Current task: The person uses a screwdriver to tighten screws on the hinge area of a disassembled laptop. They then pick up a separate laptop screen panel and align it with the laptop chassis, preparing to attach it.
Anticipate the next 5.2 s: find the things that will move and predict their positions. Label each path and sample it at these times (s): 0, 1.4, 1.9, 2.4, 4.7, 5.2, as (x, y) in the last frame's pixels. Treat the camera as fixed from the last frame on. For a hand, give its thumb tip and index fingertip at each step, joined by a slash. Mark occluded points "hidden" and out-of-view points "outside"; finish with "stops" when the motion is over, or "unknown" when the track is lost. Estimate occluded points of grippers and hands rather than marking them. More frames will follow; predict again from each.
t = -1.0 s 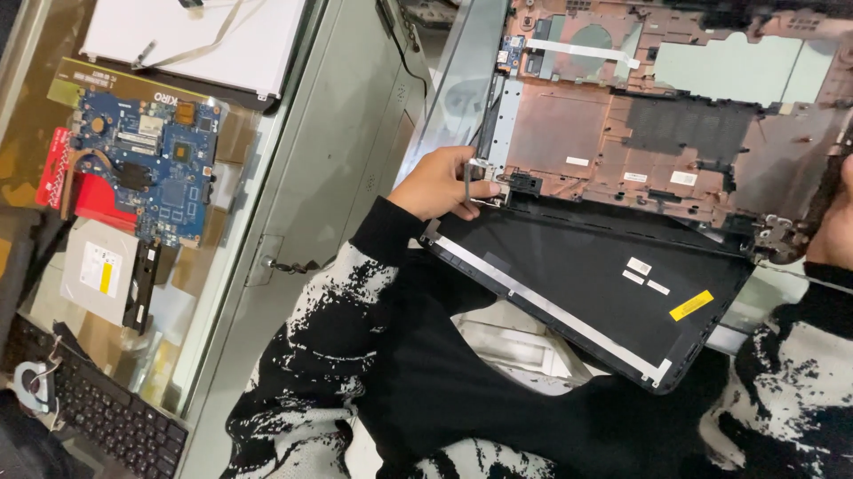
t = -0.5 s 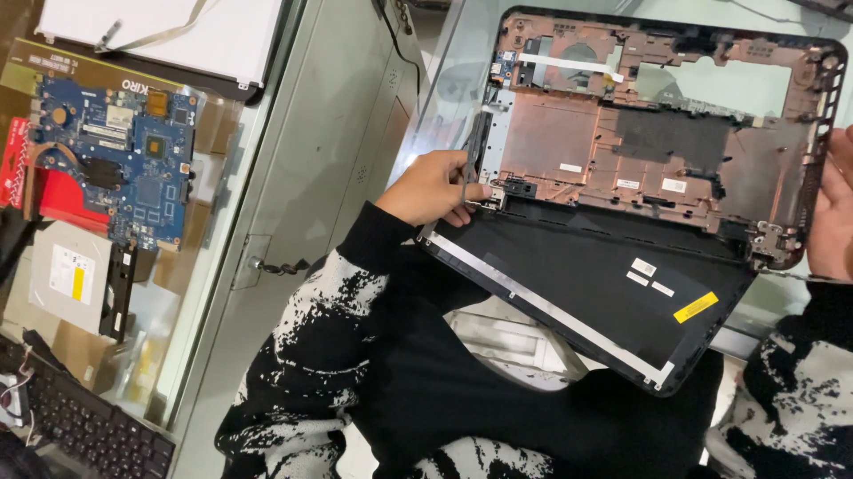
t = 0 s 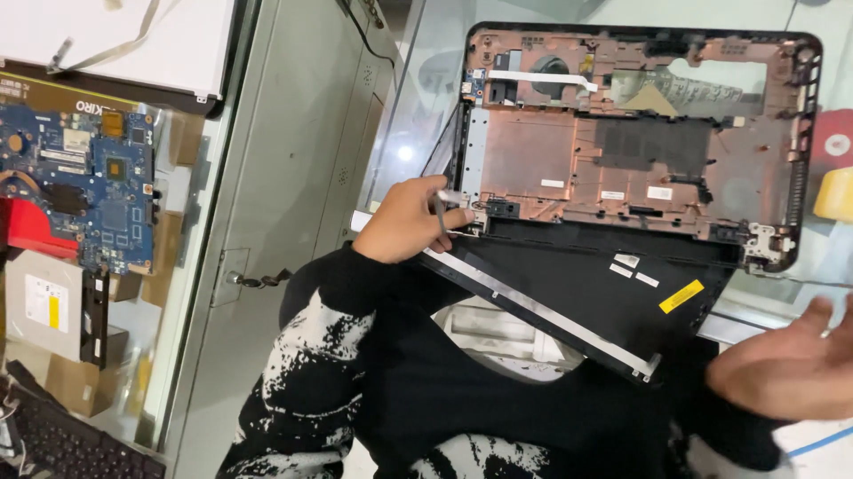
laptop bottom chassis with copper-colored interior: (633, 144) (626, 135) (621, 135) (644, 168) stops
metal laptop hinge with long thin bracket: (443, 213) (445, 273) (450, 267) (438, 108) (413, 72) (405, 23)
left hand: (474, 212)/(447, 213) (468, 220)/(470, 196) (461, 221)/(464, 191) (465, 153)/(491, 135) (451, 147)/(470, 131) (453, 133)/(466, 126)

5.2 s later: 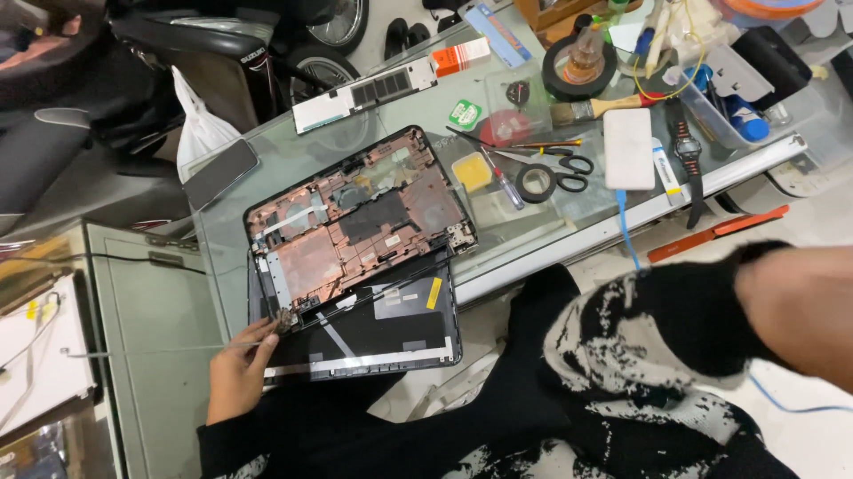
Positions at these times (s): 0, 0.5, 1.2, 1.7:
metal laptop hinge with long thin bracket: (187, 349) (220, 369) (218, 340) (244, 285)
left hand: (278, 341)/(282, 327) (257, 345)/(270, 337) (235, 355)/(229, 361) (255, 352)/(241, 355)

